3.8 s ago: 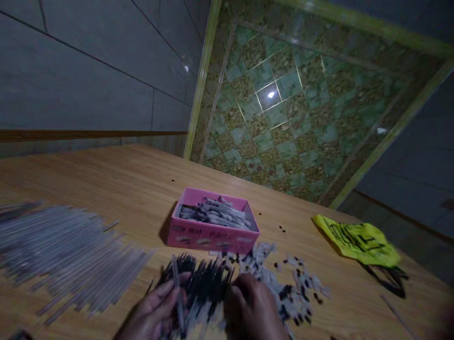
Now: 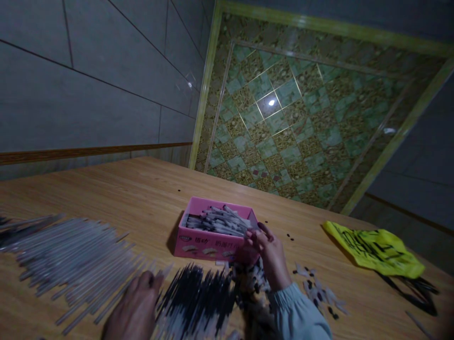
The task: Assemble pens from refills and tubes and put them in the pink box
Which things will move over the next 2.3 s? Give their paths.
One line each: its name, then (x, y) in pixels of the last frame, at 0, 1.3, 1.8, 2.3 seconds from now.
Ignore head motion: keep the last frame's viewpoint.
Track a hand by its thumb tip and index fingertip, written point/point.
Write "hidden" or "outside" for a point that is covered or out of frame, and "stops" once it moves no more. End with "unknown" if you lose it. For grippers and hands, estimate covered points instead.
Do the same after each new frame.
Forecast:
translucent pen tube: hidden (178, 293) (180, 298) (183, 311)
left hand: (142, 302)/(161, 278) (195, 297)/(186, 292) (188, 298)/(184, 295) (190, 309)/(185, 306)
right hand: (256, 229)/(259, 222) (213, 324)/(209, 323) unknown

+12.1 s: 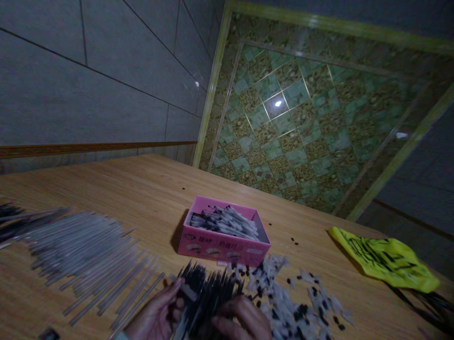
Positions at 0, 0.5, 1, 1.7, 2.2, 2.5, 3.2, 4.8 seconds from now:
translucent pen tube: (183, 287) (185, 292) (190, 302) (187, 294) (190, 298) (191, 299) (190, 298) (189, 303)
left hand: (182, 285)/(184, 281) (185, 287)/(187, 286) (187, 295)/(187, 300) (187, 290)/(188, 297) (188, 292)/(185, 298) (190, 293)/(187, 298) (190, 290)/(186, 295) (189, 297)/(188, 304)

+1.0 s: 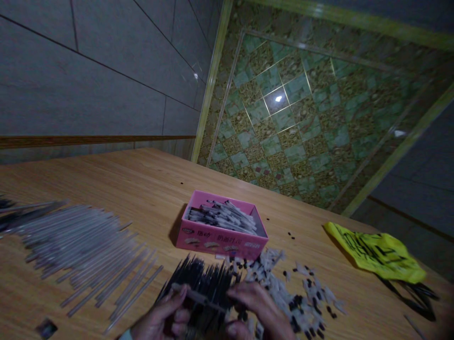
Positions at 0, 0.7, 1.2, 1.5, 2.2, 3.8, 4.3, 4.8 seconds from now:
right hand: (236, 322)/(234, 299) (248, 313)/(240, 318) (232, 297)/(230, 297) (224, 312)/(222, 308) (228, 305)/(225, 302) unknown

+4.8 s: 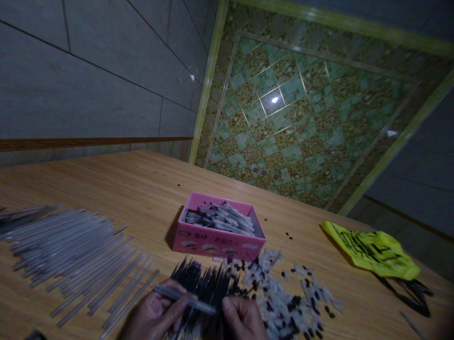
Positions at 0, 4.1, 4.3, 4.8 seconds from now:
translucent pen tube: (186, 300) (206, 293) (240, 234) hidden
right hand: (224, 299)/(225, 329) (234, 285)/(229, 284) (258, 245)/(256, 239) (245, 236)/(246, 225)

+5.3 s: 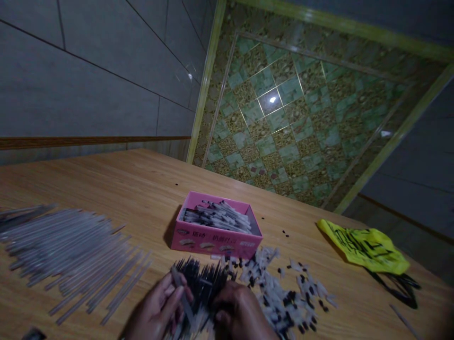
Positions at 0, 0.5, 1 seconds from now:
right hand: (228, 316)/(213, 314) (237, 330)/(226, 327) (213, 336)/(205, 329)

